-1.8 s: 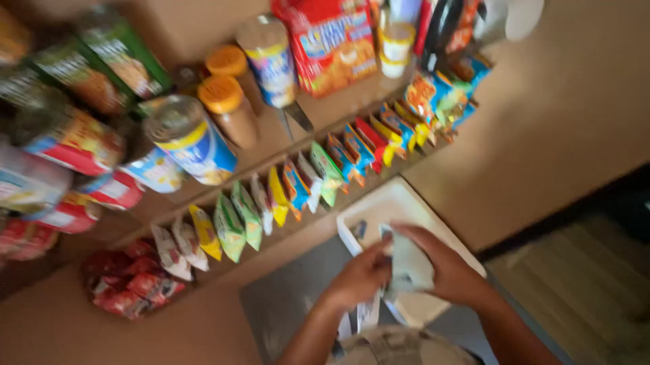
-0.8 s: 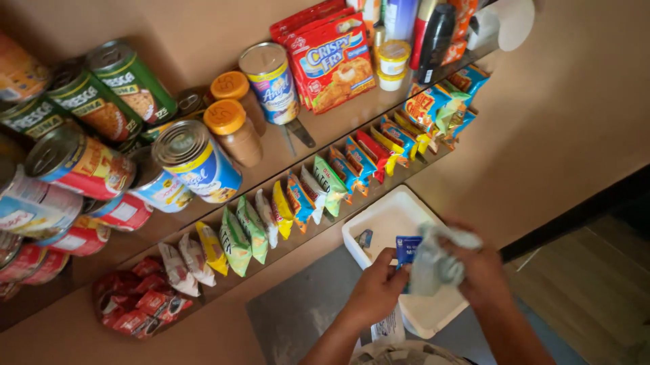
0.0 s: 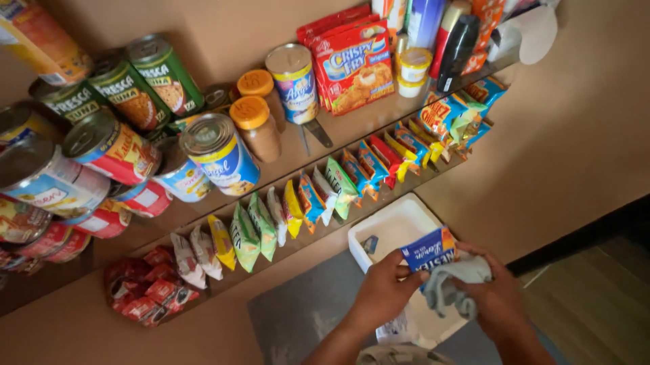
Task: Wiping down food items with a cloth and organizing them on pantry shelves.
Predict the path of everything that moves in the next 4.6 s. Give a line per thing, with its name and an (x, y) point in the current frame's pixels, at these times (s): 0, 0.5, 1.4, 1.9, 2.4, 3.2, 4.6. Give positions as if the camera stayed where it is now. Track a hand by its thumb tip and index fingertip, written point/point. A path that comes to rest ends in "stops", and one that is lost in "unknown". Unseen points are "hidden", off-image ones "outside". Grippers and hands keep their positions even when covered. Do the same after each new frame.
light blue cloth: (455, 284) (451, 290) (489, 280) (443, 307) (422, 307) (444, 303) (415, 254)
blue Nestea sachet: (430, 251) (402, 243) (380, 256) (394, 258) (415, 243) (430, 254) (359, 207)
blue Nestea sachet: (392, 326) (389, 315) (369, 322) (379, 324) (380, 319) (393, 319) (337, 270)
left hand: (424, 275)/(417, 262) (403, 259)/(399, 248) (375, 258)/(380, 265) (388, 260)/(392, 273) (404, 268)/(399, 267) (418, 268)/(407, 271) (351, 213)/(354, 205)
right hand: (452, 281)/(458, 247) (459, 294)/(454, 249) (494, 281)/(486, 254) (431, 279)/(434, 281) (426, 267)/(420, 271) (439, 272)/(433, 264) (403, 231)/(403, 219)

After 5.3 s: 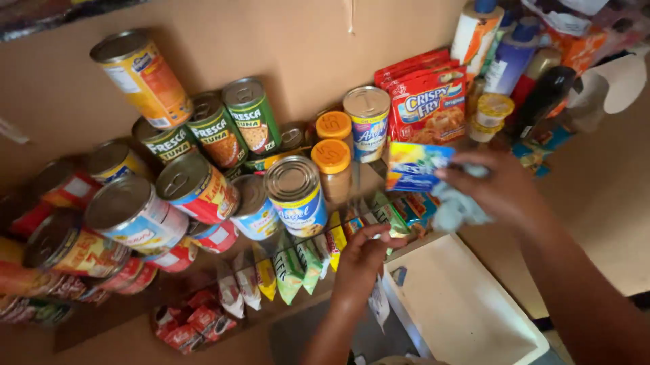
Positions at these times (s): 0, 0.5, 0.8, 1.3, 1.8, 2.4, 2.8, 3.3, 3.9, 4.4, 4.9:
light blue cloth: (457, 205) (416, 184) (418, 180) (414, 183) (444, 187) (454, 275) (504, 225) (451, 266) (460, 269) (484, 252) (476, 243)
blue Nestea sachet: (418, 168) (369, 150) (370, 148) (365, 152) stops
blue Nestea sachet: (379, 302) (382, 276) (381, 263) (383, 252) (387, 248) (405, 247) (421, 256) (411, 265) (421, 273) (429, 229) (438, 252)
left hand: (385, 238)/(389, 229) (358, 236)/(366, 233) (356, 232)/(369, 238) (360, 240)/(362, 238) (363, 241)/(360, 241) (381, 241)/(374, 236) (384, 240)/(408, 232) (431, 264)/(438, 243) (429, 265)/(427, 263) (418, 247)/(413, 243) (431, 261)/(430, 247)
right hand: (440, 173)/(450, 165) (384, 152)/(393, 143) (384, 150)/(391, 146) (380, 155)/(388, 148) (416, 170)/(416, 152) (428, 264)/(438, 261) (456, 266)/(446, 250) (429, 285)/(452, 235) (443, 278)/(438, 235) (471, 242)/(472, 222) (455, 232)/(464, 222)

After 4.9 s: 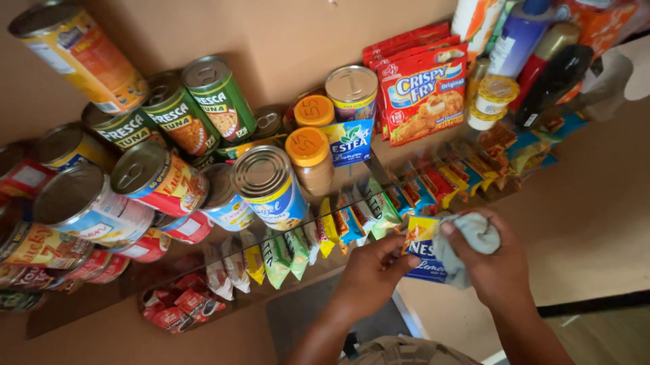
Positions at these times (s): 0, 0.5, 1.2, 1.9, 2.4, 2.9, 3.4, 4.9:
light blue cloth: (467, 243) (441, 256) (484, 264) (487, 269) (463, 245) (402, 158) (400, 159) (328, 76)
blue Nestea sachet: (427, 250) (420, 280) (434, 243) (425, 247) (421, 209) (356, 136) (357, 148) (266, 69)
left hand: (417, 261)/(418, 245) (413, 274)/(416, 270) (408, 246)/(407, 240) (420, 260)/(418, 243) (410, 237)/(392, 208) (361, 210)/(352, 185) (362, 202)/(350, 172) (356, 200)/(344, 175)
right hand: (446, 230)/(457, 219) (424, 274)/(421, 220) (466, 262)/(477, 224) (470, 258)/(471, 237) (440, 233)/(450, 221) (375, 152)/(387, 138) (369, 157)/(385, 125) (282, 58)/(293, 29)

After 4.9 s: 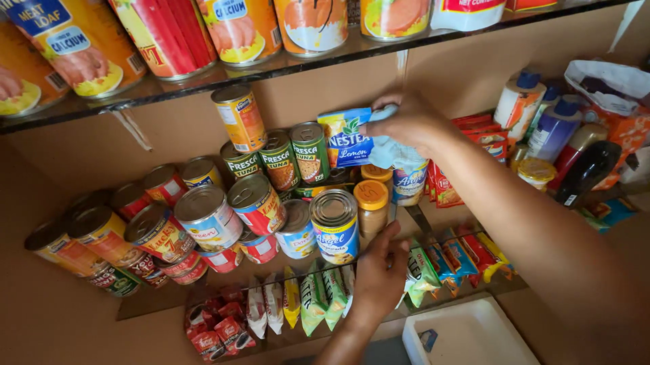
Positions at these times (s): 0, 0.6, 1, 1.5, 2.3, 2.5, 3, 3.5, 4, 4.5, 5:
light blue cloth: (392, 148) (386, 141) (383, 149) (374, 151) (368, 155) (376, 156) (367, 148) (376, 149) (414, 154) (409, 218) (469, 287)
blue Nestea sachet: (347, 138) (345, 130) (341, 141) (336, 140) (329, 142) stops
left hand: (405, 245)/(396, 224) (404, 246)/(399, 227) (404, 248)/(402, 230) (405, 248)/(403, 232) (406, 249)/(403, 232) (405, 248)/(404, 233) (406, 251)/(405, 235) (406, 250)/(405, 236) (409, 253)/(407, 236) (397, 264)/(398, 253) (426, 309)/(419, 278)
right hand: (361, 132)/(371, 114) (361, 123)/(368, 108) (357, 138)/(364, 119) (353, 137)/(361, 119) (342, 144)/(353, 124) (347, 144)/(355, 125) (342, 131)/(347, 116) (349, 136)/(358, 123) (392, 155)/(400, 123) (402, 229)/(417, 205) (495, 261)/(484, 263)

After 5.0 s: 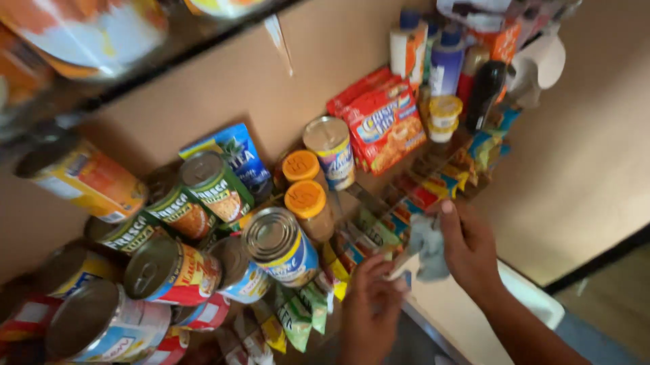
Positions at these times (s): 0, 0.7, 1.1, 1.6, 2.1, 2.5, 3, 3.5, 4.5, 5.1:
light blue cloth: (429, 245) (485, 323) (571, 334) outside (511, 360) (449, 325) (473, 311) (566, 300) (558, 355) outside
yellow and maroon seasoning packet: hidden hidden hidden (437, 281) (437, 281) (437, 281) (449, 290) (506, 307) (502, 353) (488, 364)
left hand: (401, 286)/(383, 257) (467, 302)/(450, 278) (565, 318)/(549, 303) (563, 363)/(543, 342) (476, 345)/(469, 339) (447, 333)/(441, 329) (462, 323)/(443, 301) (517, 317)/(498, 302) (485, 324)/(486, 311) (470, 321)/(488, 349)
right hand: (441, 211)/(432, 215) (485, 325)/(497, 313) (576, 328)/(565, 299) (565, 354)/(550, 350) (488, 348)/(497, 347) (432, 331)/(417, 319) (462, 304)/(454, 290) (553, 295)/(540, 279) outside/(525, 337) outside

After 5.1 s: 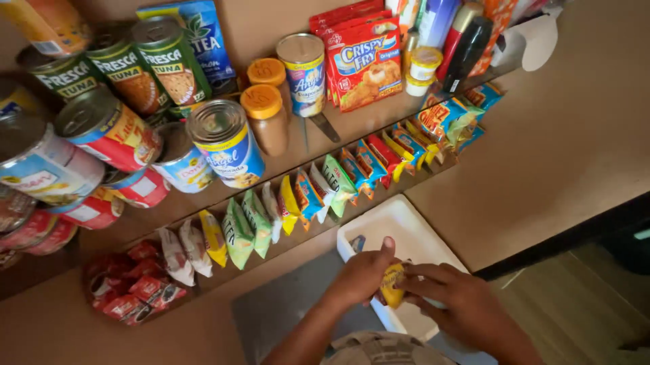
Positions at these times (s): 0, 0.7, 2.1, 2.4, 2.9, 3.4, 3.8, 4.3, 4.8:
light blue cloth: (431, 300) (468, 298) (427, 227) (377, 292) (451, 311) (443, 305) (448, 306) (395, 296) (427, 291)
yellow and maroon seasoning packet: (394, 283) (424, 258) (403, 271) (393, 231) (391, 246) (392, 243) (378, 259) (353, 237) (381, 251)
left hand: (390, 242)/(401, 276) (397, 261)/(402, 246) (388, 250)/(412, 246) (365, 237)/(379, 229) (387, 250)/(391, 240) (384, 241)/(391, 236) (384, 247)/(385, 228) (356, 232)/(358, 216) (370, 252)/(350, 214)
right hand: (414, 306)/(404, 284) (451, 258)/(447, 253) (423, 227)/(439, 194) (386, 299)/(374, 263) (421, 268)/(431, 244) (421, 267)/(433, 258) (444, 271)/(439, 259) (380, 300)/(382, 285) (406, 276)/(415, 264)

